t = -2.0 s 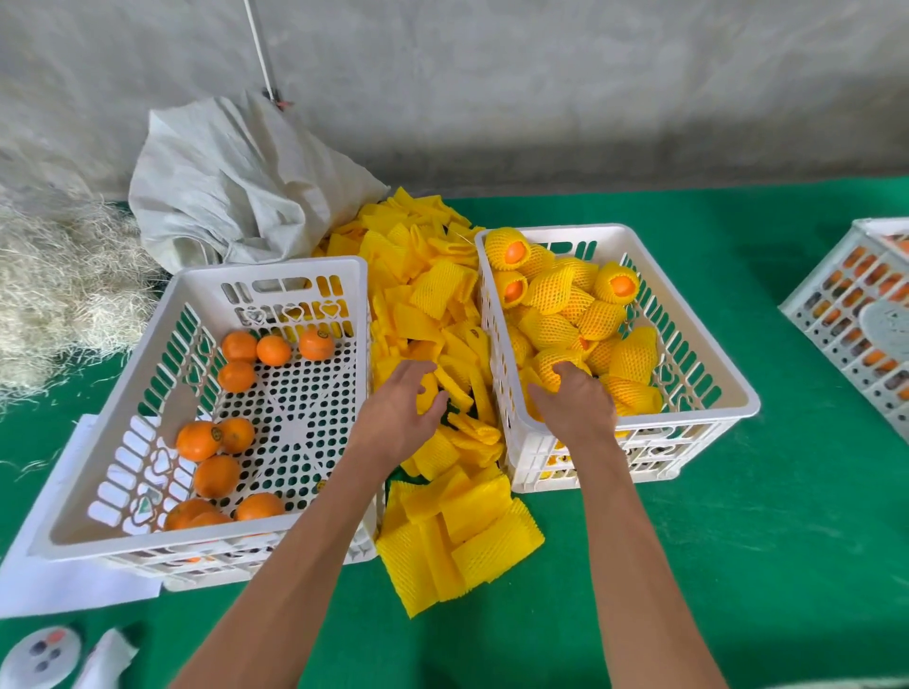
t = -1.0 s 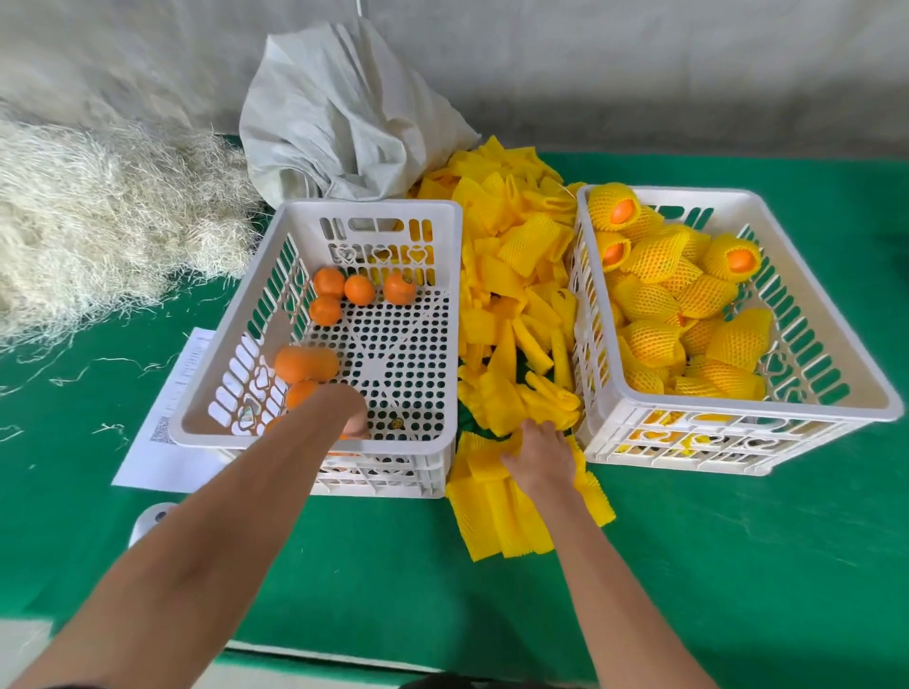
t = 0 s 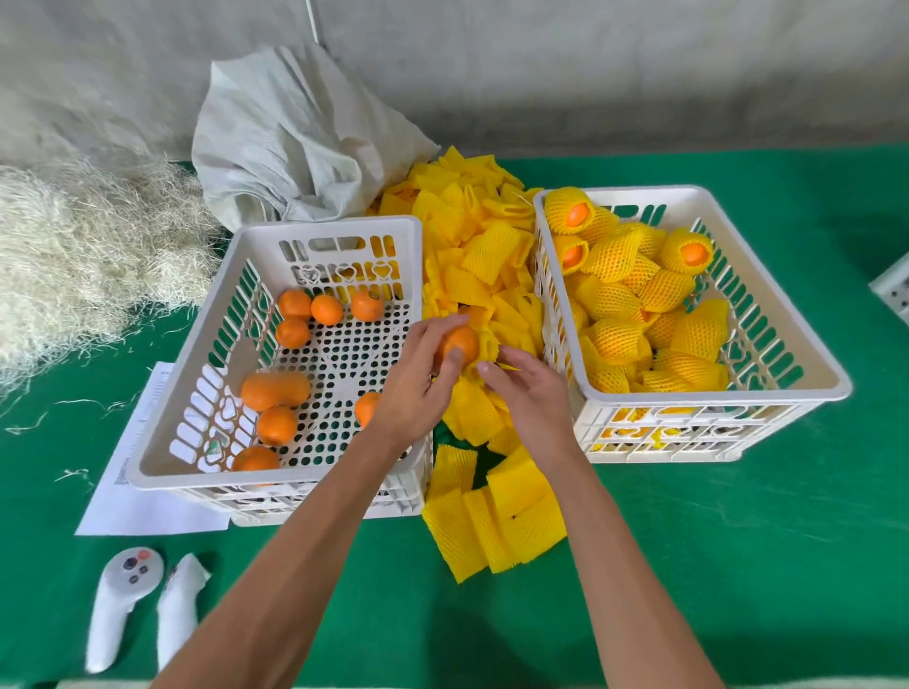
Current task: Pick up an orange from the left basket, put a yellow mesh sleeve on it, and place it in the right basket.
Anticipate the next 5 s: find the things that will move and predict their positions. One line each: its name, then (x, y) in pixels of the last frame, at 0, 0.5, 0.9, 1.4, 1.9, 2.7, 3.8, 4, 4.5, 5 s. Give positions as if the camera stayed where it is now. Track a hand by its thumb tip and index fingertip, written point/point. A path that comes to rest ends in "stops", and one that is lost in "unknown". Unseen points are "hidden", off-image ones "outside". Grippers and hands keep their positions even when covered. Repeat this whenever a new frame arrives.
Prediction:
orange: (457, 345) (448, 347) (451, 355) (467, 392) (474, 389) (514, 390) (482, 362) (469, 353) (480, 360) (469, 349)
yellow mesh sleeve: (486, 349) (491, 350) (492, 376) (506, 382) (518, 367) (532, 396) (500, 359) (478, 334) (482, 344) (473, 343)
left hand: (459, 345)/(464, 314) (472, 359)/(452, 320) (461, 357)/(468, 332) (469, 351)/(455, 389) (471, 349)/(470, 382) (513, 403)/(511, 358) (506, 364)/(487, 312) (483, 347)/(459, 324) (503, 370)/(474, 327) (475, 353)/(469, 315)
right hand: (483, 360)/(487, 344) (514, 354)/(503, 346) (507, 343)/(492, 347) (512, 339)/(490, 333) (543, 353)/(517, 352) (551, 357)/(550, 360) (495, 355)/(505, 349) (504, 357)/(516, 336) (527, 364)/(526, 339) (481, 373)/(511, 331)

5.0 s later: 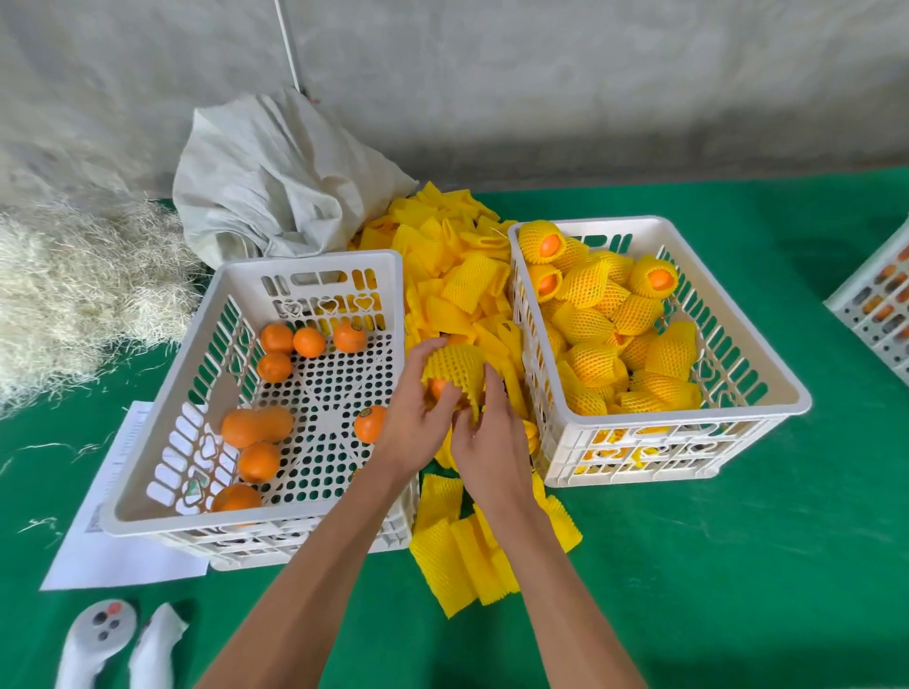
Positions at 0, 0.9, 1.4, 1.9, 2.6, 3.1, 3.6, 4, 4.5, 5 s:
orange: (450, 378) (490, 383) (607, 361) (617, 373) (632, 389) stops
yellow mesh sleeve: (454, 372) (490, 380) (607, 360) (617, 372) (632, 389) stops
orange: (259, 462) (259, 462) (259, 462) (259, 462) hidden hidden (318, 434) (421, 269) (442, 244) (444, 256)
yellow mesh sleeve: hidden hidden hidden hidden hidden (482, 456) (473, 411) (456, 276) (456, 265) (465, 283)
left hand: (456, 382)/(449, 345) (499, 425)/(469, 350) (483, 396)/(479, 392) (436, 371)/(437, 364) (292, 461)/(280, 427) (269, 480)/(269, 439) (337, 442)/(309, 419) (436, 284)/(413, 262) (457, 260)/(448, 258) (453, 279)/(456, 273)
right hand: (463, 401)/(491, 359) (473, 378)/(519, 360) (589, 372)/(639, 347) (540, 375)/(549, 362) (447, 486)/(456, 443) (466, 460)/(469, 449) (457, 407)/(465, 409) (454, 275)/(458, 281) (459, 268)/(454, 268) (479, 272)/(467, 271)

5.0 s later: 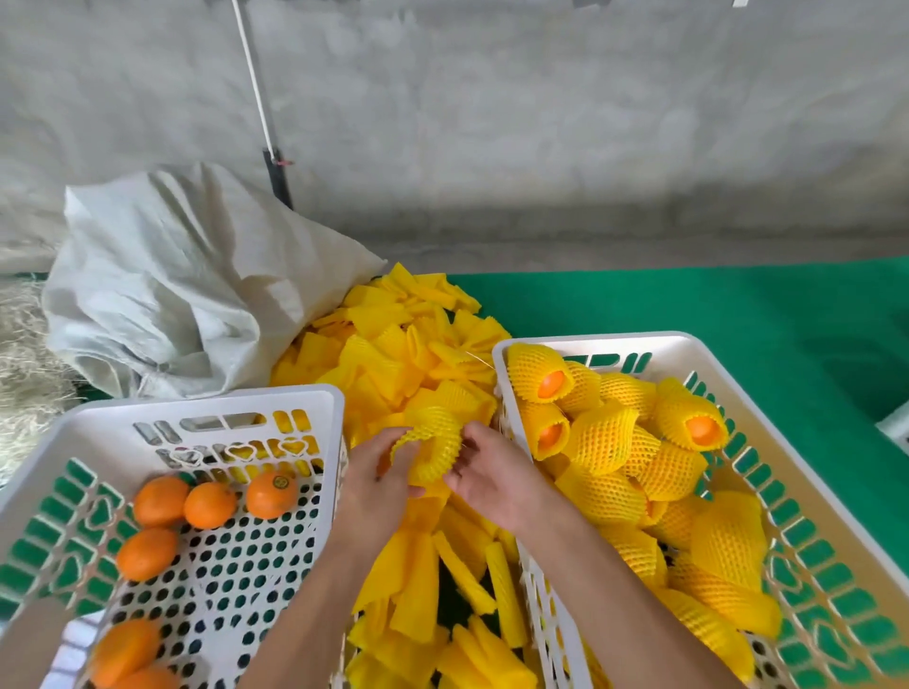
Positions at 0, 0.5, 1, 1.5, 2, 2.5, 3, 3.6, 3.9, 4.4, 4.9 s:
orange: (387, 466) (394, 483) (384, 437) (423, 451) (401, 451) (403, 463) (414, 467) (406, 455) (391, 452) (399, 454) (396, 446)
yellow mesh sleeve: (430, 443) (433, 458) (448, 409) (445, 436) (419, 465) (408, 439) (412, 436) (409, 425) (394, 421) stops
left hand: (411, 440)/(417, 428) (403, 432)/(417, 435) (408, 436)/(374, 389) (409, 419)/(423, 405) (418, 424)/(411, 408) (431, 448)/(390, 428) (431, 444)/(387, 420) (425, 442)/(398, 426) (405, 429)/(394, 425) (412, 429)/(403, 418) (415, 429)/(406, 422)
right hand: (450, 427)/(433, 423) (439, 402)/(437, 405) (455, 397)/(456, 412) (446, 397)/(438, 423) (434, 409)/(422, 430) (422, 423)/(419, 419) (430, 417)/(428, 409) (433, 422)/(430, 407) (424, 430)/(429, 403) (436, 425)/(428, 402) (435, 427)/(433, 399)

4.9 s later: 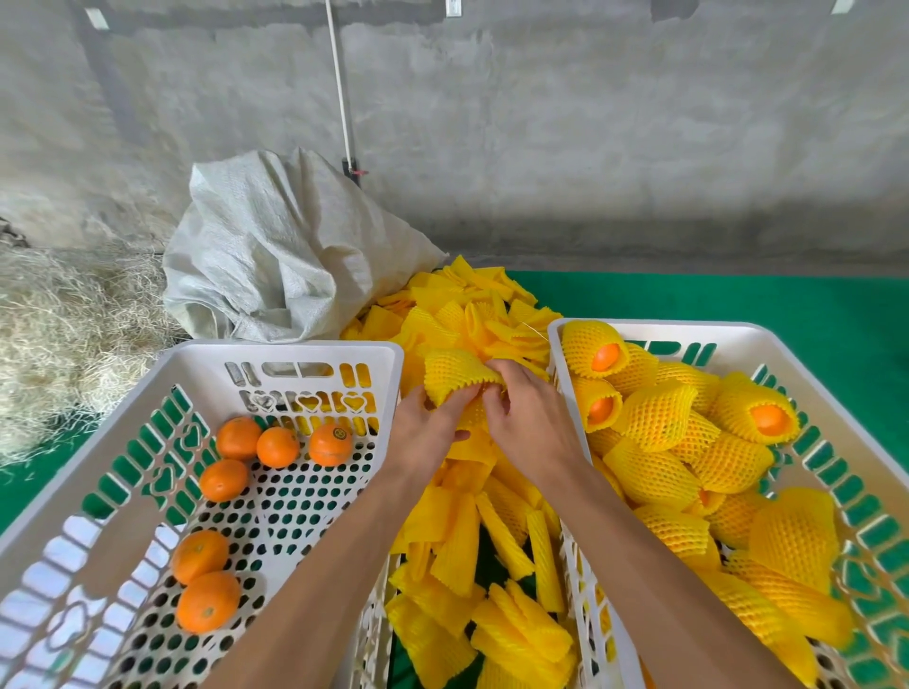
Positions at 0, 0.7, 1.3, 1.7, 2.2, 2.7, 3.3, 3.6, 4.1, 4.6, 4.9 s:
orange: (454, 381) (446, 371) (479, 369) (495, 377) (480, 384) (489, 391) (481, 390) (545, 340) (604, 351) (659, 362) (659, 362)
yellow mesh sleeve: (456, 374) (446, 370) (479, 369) (495, 377) (480, 384) (489, 391) (481, 390) (541, 338) (603, 350) (662, 362) (662, 362)
left hand: (471, 379)/(462, 376) (463, 397)/(405, 349) (472, 405)/(452, 346) (456, 385)/(471, 372) (454, 370)/(478, 377) (457, 351)/(494, 381) (438, 362)/(461, 421) (446, 364)/(465, 368) (471, 387)/(471, 384) (444, 372)/(446, 376) (429, 363)/(449, 372)
right hand: (490, 377)/(490, 355) (483, 369)/(482, 360) (514, 341)/(511, 350) (542, 344)/(536, 365) (528, 342)/(503, 364) (529, 345)/(518, 392) (456, 413)/(477, 344) (523, 363)/(557, 312) (609, 357)/(642, 324) (461, 497)/(448, 441) (459, 487)/(457, 457)

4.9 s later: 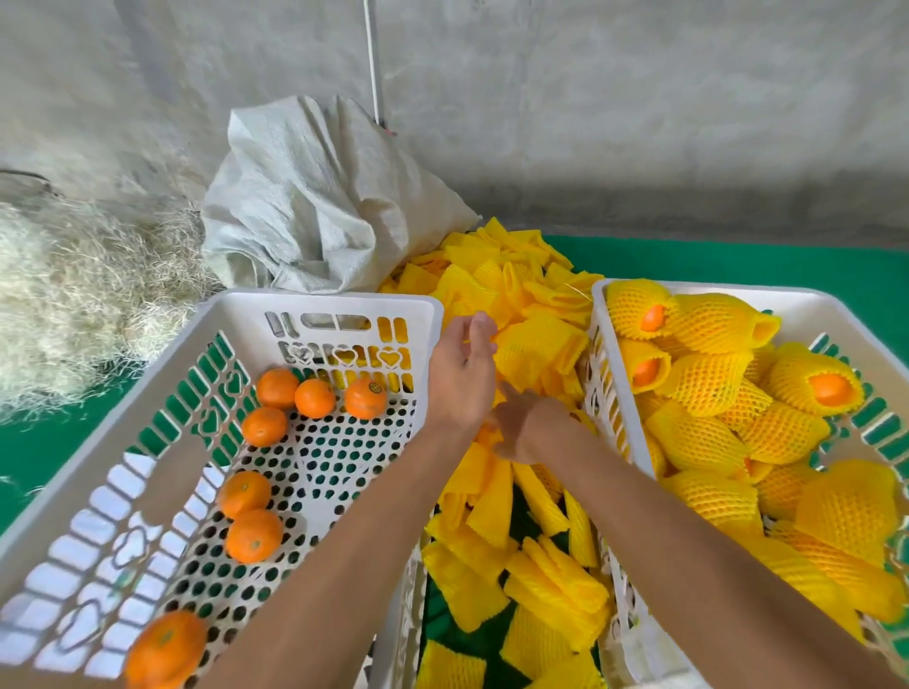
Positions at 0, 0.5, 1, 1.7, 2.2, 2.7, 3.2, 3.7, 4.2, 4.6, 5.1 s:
orange: (365, 398) (365, 398) (350, 390) (484, 325) (474, 336) (477, 340) (485, 346) (497, 379) (488, 334) (531, 322) (512, 326)
yellow mesh sleeve: (500, 398) (492, 360) (498, 361) (517, 329) (507, 311) (527, 321) (509, 314) (532, 347) (558, 325) (548, 355) (530, 349)
left hand: (474, 313)/(492, 325) (384, 305)/(396, 302) (356, 411)/(371, 379) (481, 318)/(493, 302) (490, 324)/(497, 315) (489, 326)/(496, 322) (511, 319)/(501, 344) (485, 332)/(502, 357) (489, 328)/(496, 307) (541, 323)/(517, 312) (525, 317)/(492, 330)
right hand: (495, 443)/(493, 415) (482, 363)/(494, 347) (490, 345)/(508, 339) (512, 314)/(515, 307) (516, 308)/(518, 293) (545, 312)/(532, 312) (523, 310)/(532, 339) (534, 314)/(524, 322) (584, 295)/(568, 303) (565, 295)/(554, 308) (549, 286)/(542, 300)

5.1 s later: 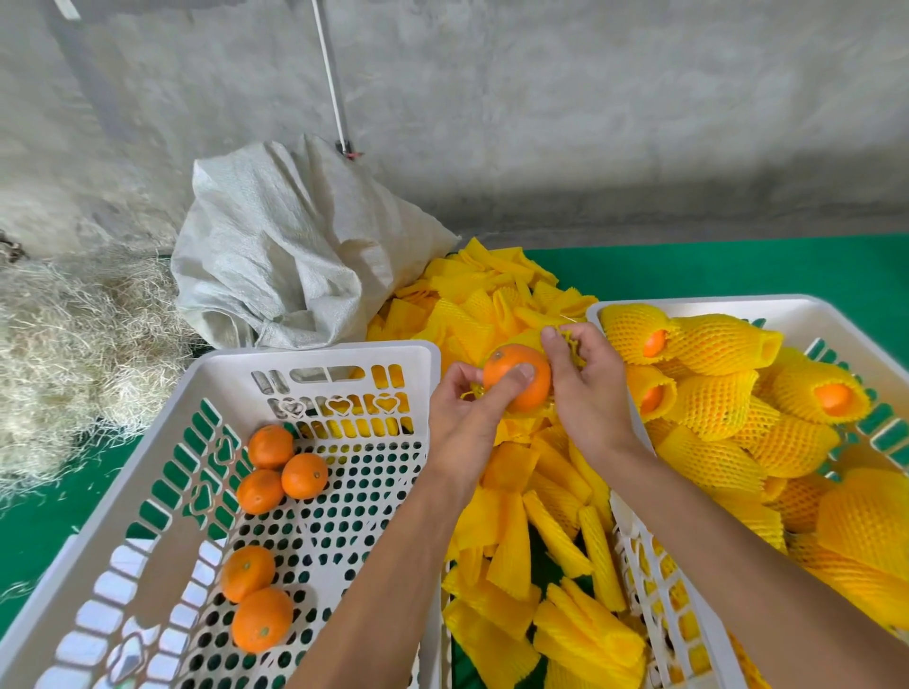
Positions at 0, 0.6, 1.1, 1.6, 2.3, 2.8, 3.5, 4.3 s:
orange: (517, 376) (506, 375) (534, 366) (527, 369) (523, 365) (544, 360) (630, 417) (720, 476)
yellow mesh sleeve: (537, 398) (514, 374) (534, 365) (533, 364) (525, 362) (547, 358) (632, 416) (720, 476)
left hand: (532, 370)/(495, 379) (523, 370)/(512, 395) (509, 380)/(500, 359) (491, 368)/(521, 369) (510, 382)/(512, 361) (522, 389)/(539, 372) (517, 523)/(511, 502) (510, 447)/(492, 448)
right hand: (549, 328)/(543, 342) (511, 363)/(519, 351) (573, 304)/(540, 313) (507, 347)/(562, 297) (522, 339)/(508, 335) (523, 338)/(543, 329) (624, 340)/(652, 341) (515, 475)/(527, 486)

